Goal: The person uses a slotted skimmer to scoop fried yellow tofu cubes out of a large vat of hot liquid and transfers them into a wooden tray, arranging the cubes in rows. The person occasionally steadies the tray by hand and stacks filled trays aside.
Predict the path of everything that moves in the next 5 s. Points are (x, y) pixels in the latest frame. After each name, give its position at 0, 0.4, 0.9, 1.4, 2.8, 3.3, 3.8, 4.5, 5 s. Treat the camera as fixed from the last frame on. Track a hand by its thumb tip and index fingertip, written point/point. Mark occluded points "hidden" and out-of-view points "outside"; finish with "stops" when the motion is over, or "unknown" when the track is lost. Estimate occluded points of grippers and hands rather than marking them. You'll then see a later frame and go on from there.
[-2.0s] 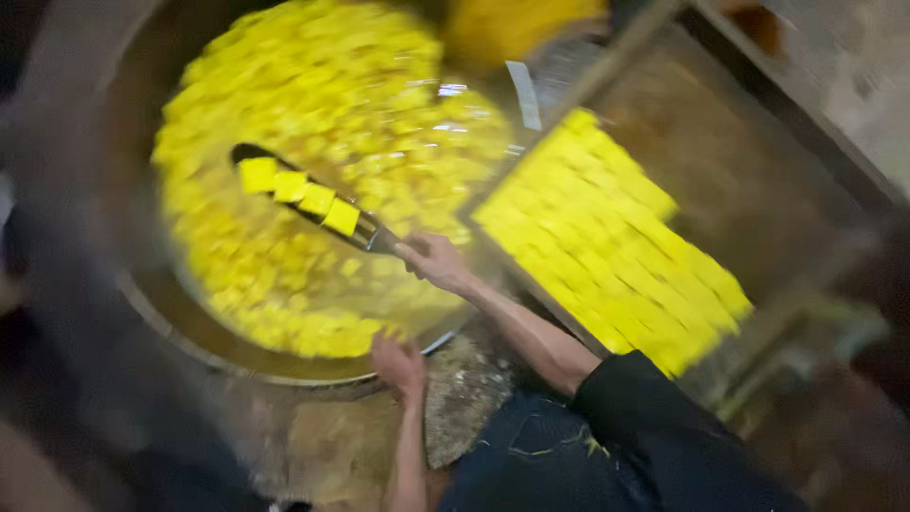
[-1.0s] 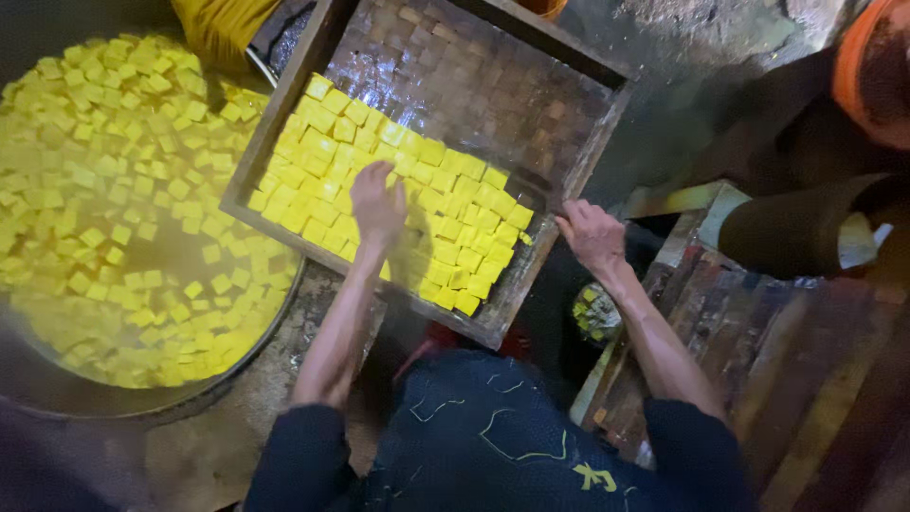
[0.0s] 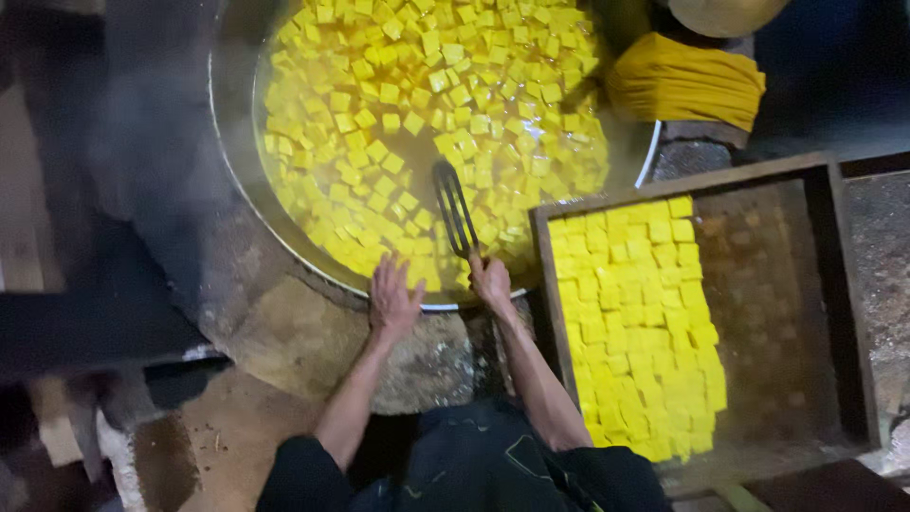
slotted metal skimmer: (458, 218) (447, 166) (430, 119) (655, 281) (738, 448) (462, 223) (474, 221) (465, 178) (422, 149)
pair of yellow tofu cubes: hidden (436, 122) (416, 75) (668, 227) hidden hidden hidden hidden hidden
row of yellow tofu cubes: hidden hidden hidden hidden hidden hidden hidden (466, 171) (418, 132)
left hand: (422, 283)/(405, 262) (426, 293)/(411, 273) (424, 293)/(411, 278) (410, 282)/(400, 267) (627, 438)/(647, 428) (412, 275)/(394, 255) (418, 293)/(403, 275) stops
right hand: (469, 249)/(471, 265) (454, 192)/(461, 208) (449, 164)/(450, 174) (655, 374)/(653, 367) outside/(688, 506) (490, 269)/(498, 280) (478, 244)/(485, 258) (474, 232)/(478, 243) (426, 187)/(433, 190)

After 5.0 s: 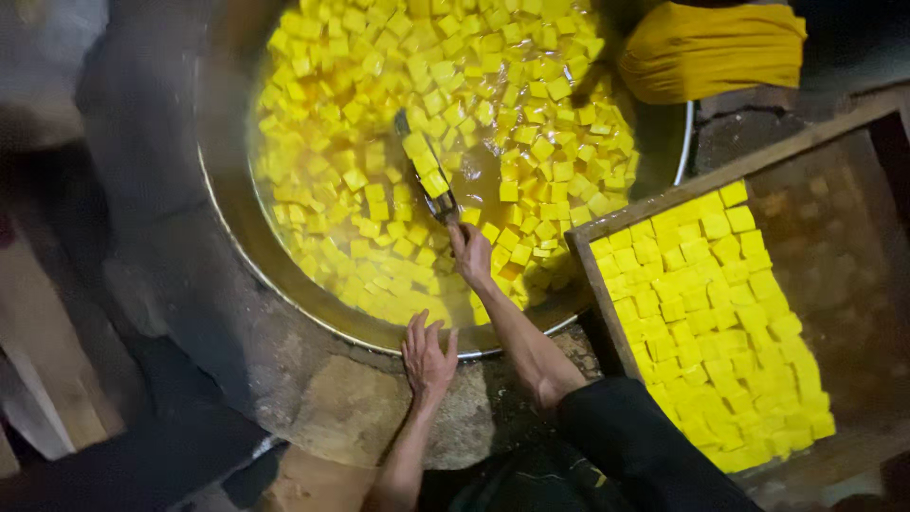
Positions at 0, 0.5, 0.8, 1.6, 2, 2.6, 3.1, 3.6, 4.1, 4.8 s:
slotted metal skimmer: (432, 181) (651, 183) (803, 278) (842, 275) (551, 144) (529, 95) (505, 91) (854, 381) outside (628, 275)
row of yellow tofu cubes: (425, 164) (656, 167) (806, 260) (764, 216) stops
single yellow tofu cube: hidden hidden hidden hidden hidden hidden (502, 8) (886, 236) outside hidden
left hand: (454, 333)/(439, 322) (436, 331)/(424, 325) (459, 294)/(451, 286) (750, 226)/(761, 194) (437, 316)/(415, 299) (440, 336)/(418, 319) (439, 338)/(417, 322) (429, 329)/(414, 317) (654, 385)/(661, 370) (466, 324)/(449, 306)
right hand: (445, 221)/(453, 219) (666, 277)/(660, 271) (808, 341)/(816, 341) (810, 349)/(807, 353) (575, 221)/(566, 243) (542, 133)/(549, 130) (522, 146)/(519, 163) (798, 463)/(796, 453) outside (648, 364)/(640, 353)

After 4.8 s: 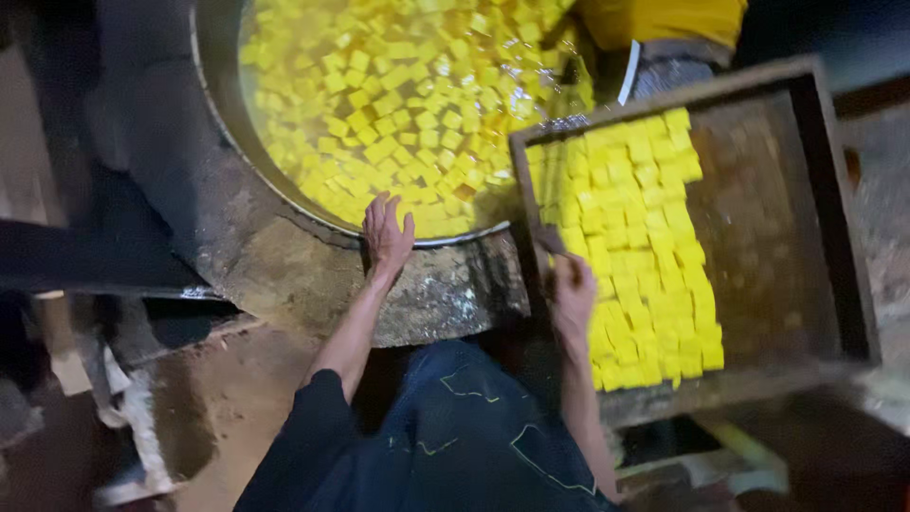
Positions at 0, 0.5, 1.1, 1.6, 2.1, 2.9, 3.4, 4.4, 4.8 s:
slotted metal skimmer: (555, 178) (446, 181) (383, 99) (445, 141) (439, 51) (706, 272) (722, 271) (449, 137) (397, 128)
row of yellow tofu cubes: hidden hidden (370, 75) (442, 131) (433, 23) (694, 235) (691, 236) hidden hidden
left hand: (411, 216)/(398, 196) (418, 228)/(402, 214) (420, 233)/(407, 222) (418, 232)/(405, 224) (407, 236)/(395, 228) (547, 248)/(549, 229) (558, 265)/(563, 242) (406, 232)/(390, 216) (407, 232)/(393, 220)
right hand: (559, 260)/(557, 256) (467, 215)/(484, 220) (396, 133)/(409, 136) (452, 171)/(465, 183) (458, 121)/(459, 125) (705, 332)/(725, 320) (704, 345)/(720, 337) (461, 159)/(478, 162) (426, 162)/(433, 173)

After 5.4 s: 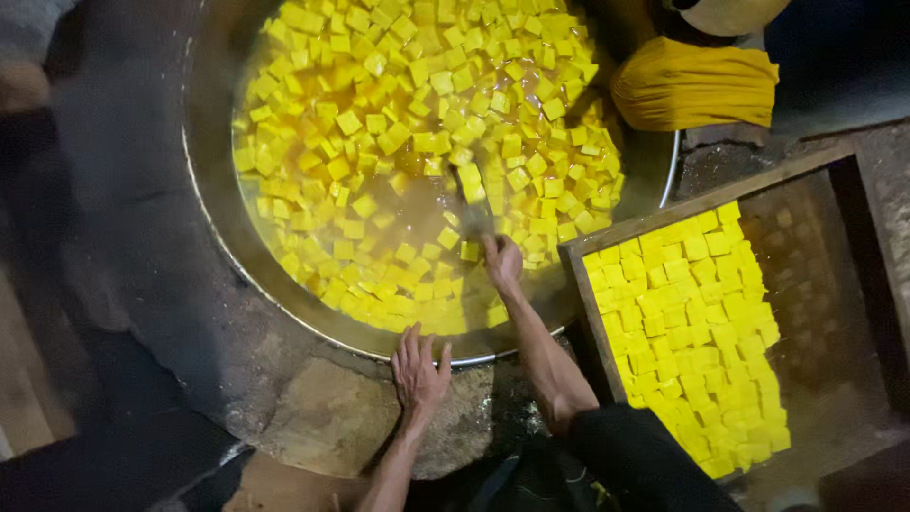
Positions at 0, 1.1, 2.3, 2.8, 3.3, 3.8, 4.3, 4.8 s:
slotted metal skimmer: (473, 199) (800, 433) (806, 454) (646, 280) (474, 260) (449, 173) (467, 150) (766, 303)
row of yellow tofu cubes: (468, 174) (805, 406) (778, 409) hidden hidden hidden hidden hidden
row of yellow tofu cubes: hidden hidden hidden hidden hidden (427, 160) (446, 109) (768, 268)
left hand: (448, 348)/(430, 336) (512, 335)/(508, 320) (679, 396)/(710, 381) (449, 339)/(430, 320) (457, 342)/(435, 325) (459, 348)/(439, 330) (445, 346)/(430, 331) (619, 332)/(621, 309)
right hand: (481, 229)/(488, 235) (815, 499)/(823, 496) outside (651, 359)/(644, 350) (491, 293)/(508, 295) (467, 208)/(482, 204) (501, 229)/(499, 226) (779, 365)/(786, 363)

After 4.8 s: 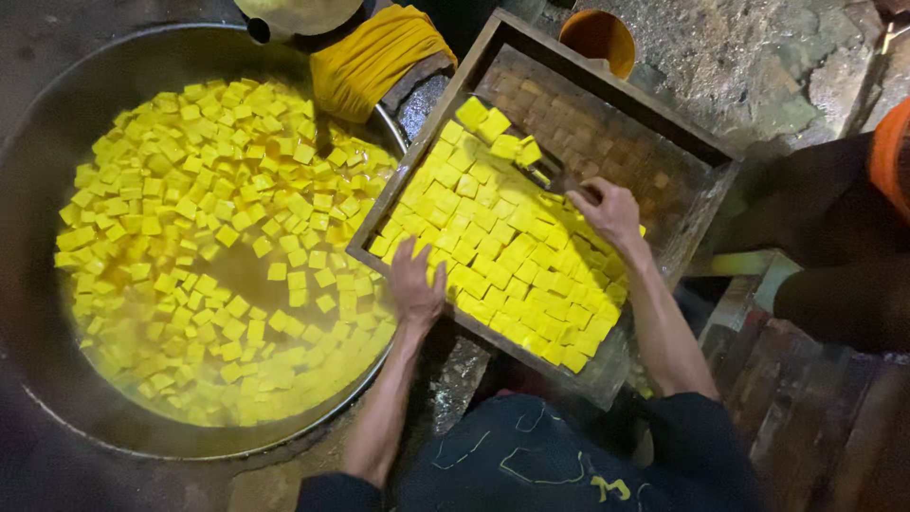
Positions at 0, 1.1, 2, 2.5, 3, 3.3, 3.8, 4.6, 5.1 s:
slotted metal skimmer: (526, 156) (605, 184) (330, 295) (245, 257) (232, 264) (203, 257) (249, 259) (537, 176) (582, 177)
row of yellow tofu cubes: (498, 132) (486, 118) (486, 118) (486, 118) (486, 118) (486, 118) (486, 118) hidden hidden
row of yellow tofu cubes: hidden hidden hidden (209, 246) (209, 253) (177, 244) (220, 239) (514, 150) (552, 173)
left hand: (442, 264)/(425, 247) (475, 178)/(483, 152) (311, 371)/(288, 373) (321, 377)/(301, 377) (321, 377)/(303, 379) (322, 379)/(306, 381) (323, 383)/(305, 384) (310, 379)/(298, 376) (454, 229)/(443, 214)
right hand: (569, 193)/(583, 185) (626, 230)/(644, 228) (362, 303)/(384, 295) (256, 268)/(281, 263) (249, 273)/(272, 279) (244, 281)/(257, 281) (256, 274)/(277, 276) (581, 221)/(588, 218) (621, 225)/(632, 211)

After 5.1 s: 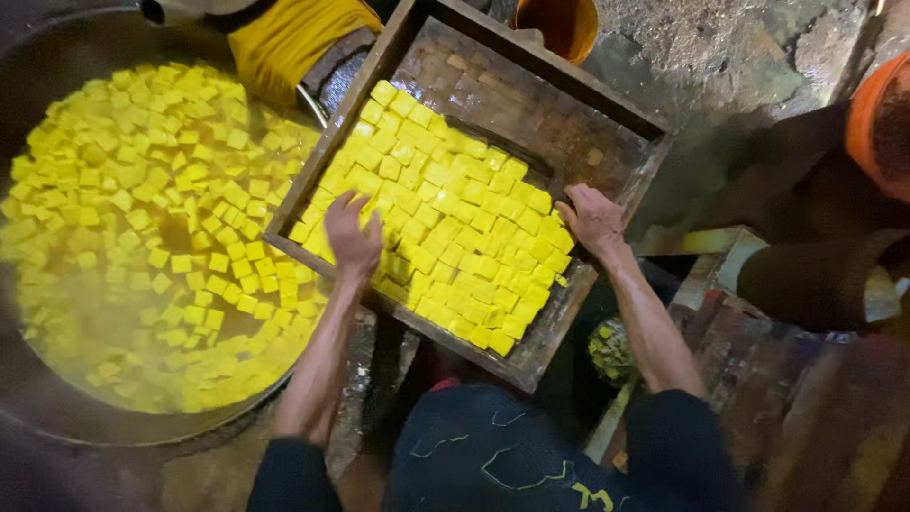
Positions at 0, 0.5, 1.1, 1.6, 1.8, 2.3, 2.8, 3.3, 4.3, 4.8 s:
slotted metal skimmer: (515, 152) (569, 179) (414, 101) (252, 259) (231, 248) (135, 257) (377, 201) (600, 199) (592, 152) (245, 275)
row of yellow tofu cubes: hidden hidden hidden hidden hidden (90, 258) (331, 178) (565, 179) hidden hidden
left hand: (377, 210)/(364, 195) (477, 132)/(473, 98) (257, 318)/(236, 313) (258, 361)/(235, 361) (261, 362)/(240, 362) (263, 367)/(247, 368) (261, 383)/(244, 384) (331, 267)/(323, 260) (547, 266)/(535, 242) (246, 367)/(220, 369)
right hand: (556, 201)/(567, 186) (607, 238)/(623, 226) (460, 199)/(465, 189) (283, 269)/(308, 263) (260, 257)/(280, 247) (184, 265)/(202, 259) (443, 247)/(449, 237) (651, 241)/(669, 235) (602, 240)/(604, 239) (279, 287)/(303, 281)

